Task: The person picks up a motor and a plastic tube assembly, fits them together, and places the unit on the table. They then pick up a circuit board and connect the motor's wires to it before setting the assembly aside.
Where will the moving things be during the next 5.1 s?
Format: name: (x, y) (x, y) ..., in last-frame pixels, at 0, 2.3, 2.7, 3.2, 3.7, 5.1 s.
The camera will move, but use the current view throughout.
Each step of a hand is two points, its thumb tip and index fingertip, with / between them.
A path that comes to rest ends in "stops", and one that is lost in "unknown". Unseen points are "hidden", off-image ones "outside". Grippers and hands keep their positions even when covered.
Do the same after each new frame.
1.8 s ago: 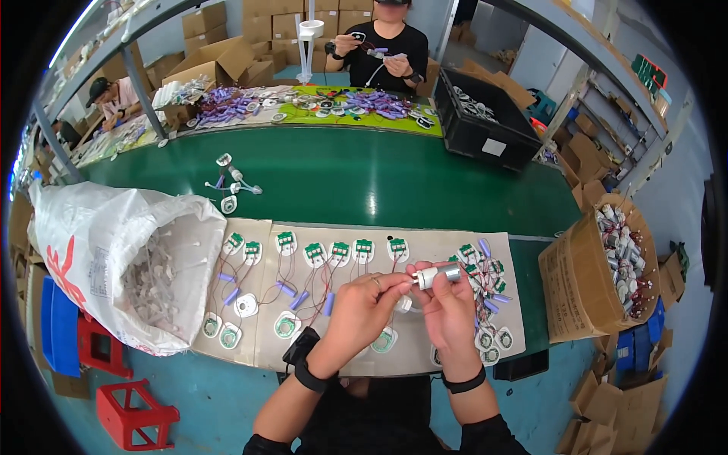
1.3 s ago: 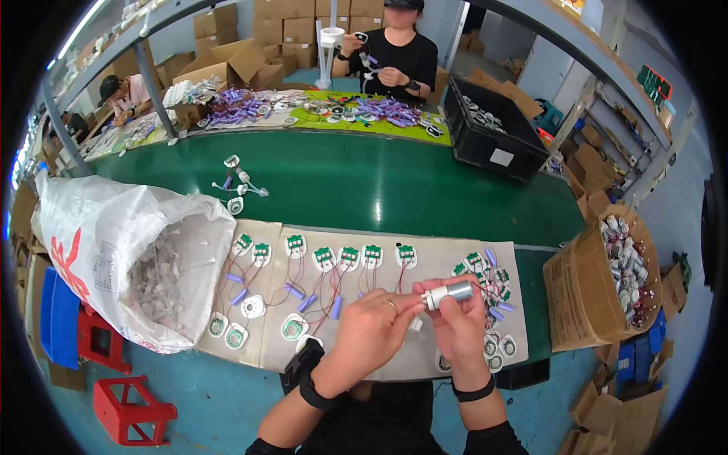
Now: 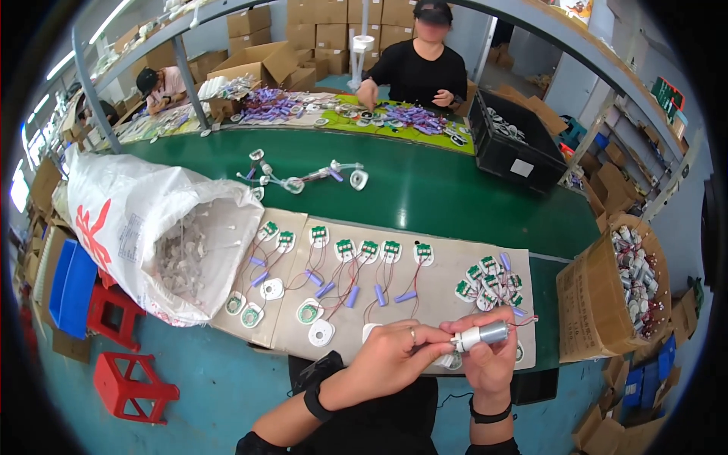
silver and white pump motor: (481, 334) (480, 207) (483, 203) hidden hidden hidden
white plastic tube assembly: (446, 357) (480, 220) (479, 214) (472, 212) hidden (457, 219)
circuit board with wired battery: (423, 253) (418, 258) (425, 205) (406, 176) (405, 184) (408, 187)
left hand: (446, 348)/(446, 340) (421, 262)/(423, 243) (433, 208)/(429, 199) (407, 166)/(406, 165) (404, 174)/(404, 167) (406, 179)/(408, 171)
right hand: (476, 348)/(481, 323) (481, 182)/(474, 181) (490, 175)/(482, 169) (463, 162)/(460, 165) (428, 180)/(427, 178) (415, 184)/(414, 181)

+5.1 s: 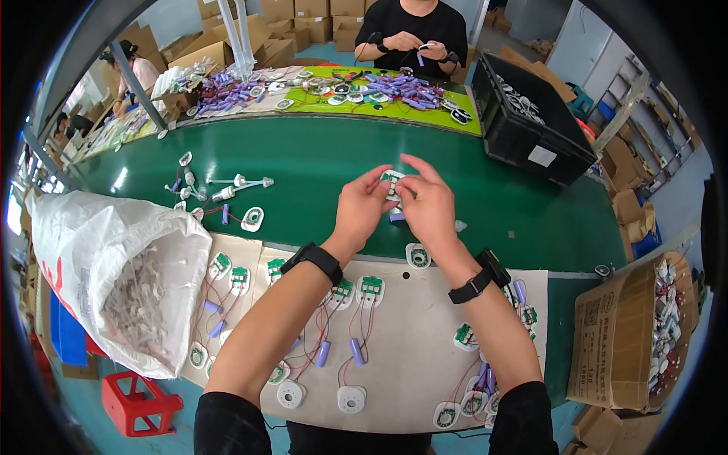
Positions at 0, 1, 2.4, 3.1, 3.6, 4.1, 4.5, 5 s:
white plastic tube assembly: (460, 226) (357, 186) stops
circuit board with wired battery: (394, 184) (292, 170) stops
silver and white pump motor: hidden hidden hidden (518, 346) (441, 426) (462, 414) (498, 412) (514, 385)
white plastic tube assembly: hidden hidden hidden hidden hidden hidden (139, 275) (155, 358)
left hand: (389, 183)/(391, 169) (235, 325)/(239, 294) (246, 363)/(228, 345) (232, 374)/(221, 357) (142, 306)/(135, 288) (156, 299)/(158, 290) (141, 295)/(139, 279) (132, 354)/(152, 333)
right hand: (401, 190)/(399, 186) (685, 344)/(691, 325) unknown

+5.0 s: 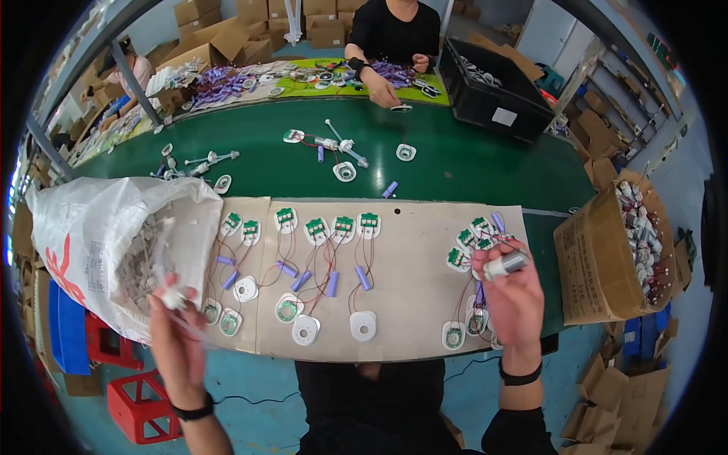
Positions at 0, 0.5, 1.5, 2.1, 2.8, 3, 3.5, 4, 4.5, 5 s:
silver and white pump motor: (506, 264) (507, 292) (441, 280) (435, 286) (438, 301) (442, 280) (487, 124) (478, 163) (450, 157) hidden
white plastic tube assembly: (174, 298) (349, 342) (404, 335) (403, 328) (406, 331) (418, 326) (481, 149) (476, 179) (455, 175) hidden
circuit board with wired battery: (369, 224) (369, 224) (369, 224) (369, 224) (369, 224) (369, 224) (369, 224) (389, 182) (389, 135) (392, 133)
left hand: (150, 294)/(172, 273) (331, 336)/(335, 306) (403, 311)/(406, 304) (400, 303)/(403, 298) (401, 311)/(400, 304) (402, 327)/(403, 298) (358, 221)/(358, 205) (392, 195)/(387, 175) (384, 131)/(379, 126) (389, 137)/(393, 139)
right hand: (498, 275)/(501, 248) (498, 303)/(511, 273) (446, 288)/(437, 267) (440, 288)/(422, 280) (419, 310)/(431, 287) (434, 289)/(441, 263) (484, 101)/(479, 101) (476, 131)/(471, 127) (435, 128)/(434, 126) (413, 138)/(413, 137)

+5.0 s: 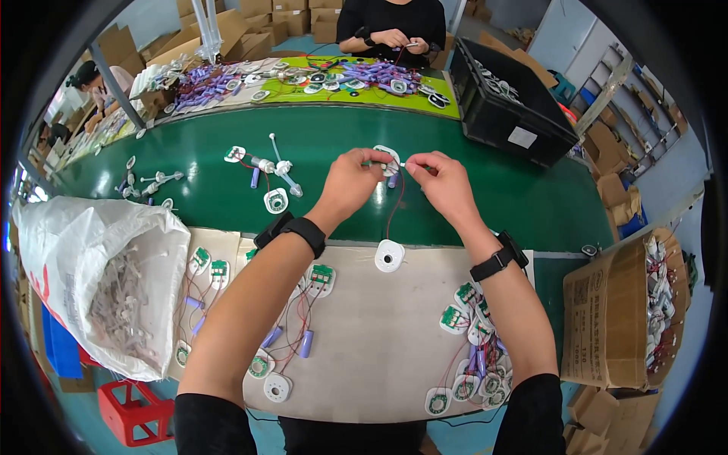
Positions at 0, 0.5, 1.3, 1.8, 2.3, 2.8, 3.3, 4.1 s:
silver and white pump motor: hidden hidden hidden hidden hidden (333, 176) (300, 176) (300, 176)
white plastic tube assembly: hidden hidden hidden hidden hidden (380, 213) (328, 186) (328, 186)
circuit board with wired battery: (386, 160) (387, 163) (384, 162) (381, 162) (377, 162) (307, 138) (268, 162) (268, 162)
left hand: (382, 165)/(387, 166) (383, 163)/(383, 157) (378, 163)/(377, 147) (374, 162)/(374, 148) (371, 166)/(370, 151) (304, 139)/(302, 129) (256, 207)/(256, 184) (232, 354)/(212, 334)
right hand: (412, 167)/(413, 165) (400, 171)/(401, 168) (396, 167)/(393, 162) (392, 167)/(390, 162) (386, 169)/(383, 164) (431, 183)/(430, 169) (573, 271)/(572, 247) (664, 314)/(667, 294)

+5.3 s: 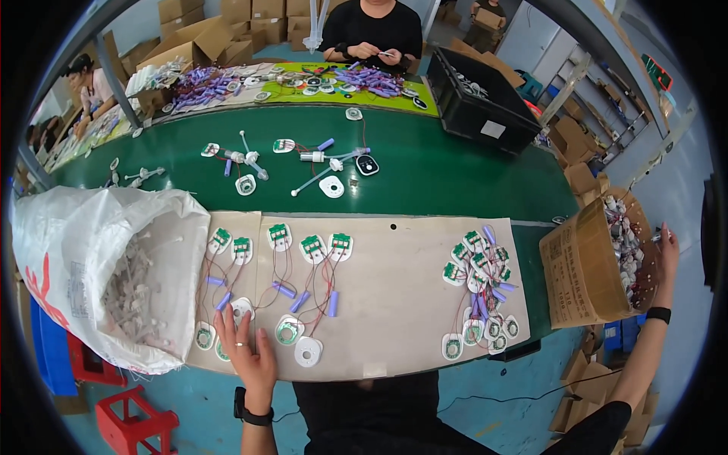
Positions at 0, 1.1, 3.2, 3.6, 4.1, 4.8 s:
silver and white pump motor: (657, 237) (510, 174) (424, 209) (396, 218) (425, 232) (464, 209)
circuit board with wired battery: (367, 165) (355, 164) (352, 182) stops
left hand: (257, 333)/(249, 313) (362, 190)/(357, 174) (136, 286)/(136, 275) (160, 299)/(143, 298) (148, 271)/(131, 269) (132, 307)/(121, 309)
right hand: (663, 225)/(659, 229) (500, 189)/(493, 164) (423, 211)/(411, 213) (401, 222)/(391, 223) (428, 227)/(413, 209) (470, 197)/(455, 197)

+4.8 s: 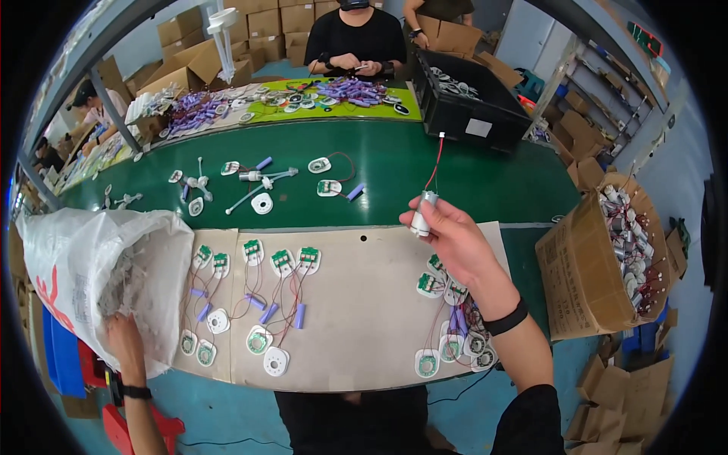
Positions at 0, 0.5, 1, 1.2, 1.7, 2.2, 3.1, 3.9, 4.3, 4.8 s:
silver and white pump motor: (423, 214) (412, 218) (425, 237) (395, 245) (370, 254) (356, 281) (374, 257) hidden hidden (329, 178)
white plastic tube assembly: hidden (120, 302) (312, 295) (339, 312) (337, 316) (335, 319) (357, 302) (405, 199) (378, 192) (366, 195)
circuit board with wired battery: (329, 188) (329, 188) (329, 188) (329, 188) (329, 188) (329, 188) (329, 188) (299, 193) (315, 173) (322, 168)
left hand: (130, 316)/(121, 318) (115, 309)/(128, 303) (291, 290)/(314, 278) (326, 301)/(341, 297) (333, 317)/(335, 306) (328, 306)/(330, 293) (350, 282)/(352, 274) (296, 200)/(291, 180) (314, 173)/(309, 159) (319, 166)/(321, 168)
right hand: (427, 200)/(414, 202) (413, 200)/(399, 202) (409, 246)/(414, 216) (373, 256)/(384, 222) (363, 260)/(367, 240) (360, 283)/(356, 265) (362, 268)/(369, 237) (394, 152)/(385, 145) (351, 158)/(350, 162) (335, 170)/(334, 167)

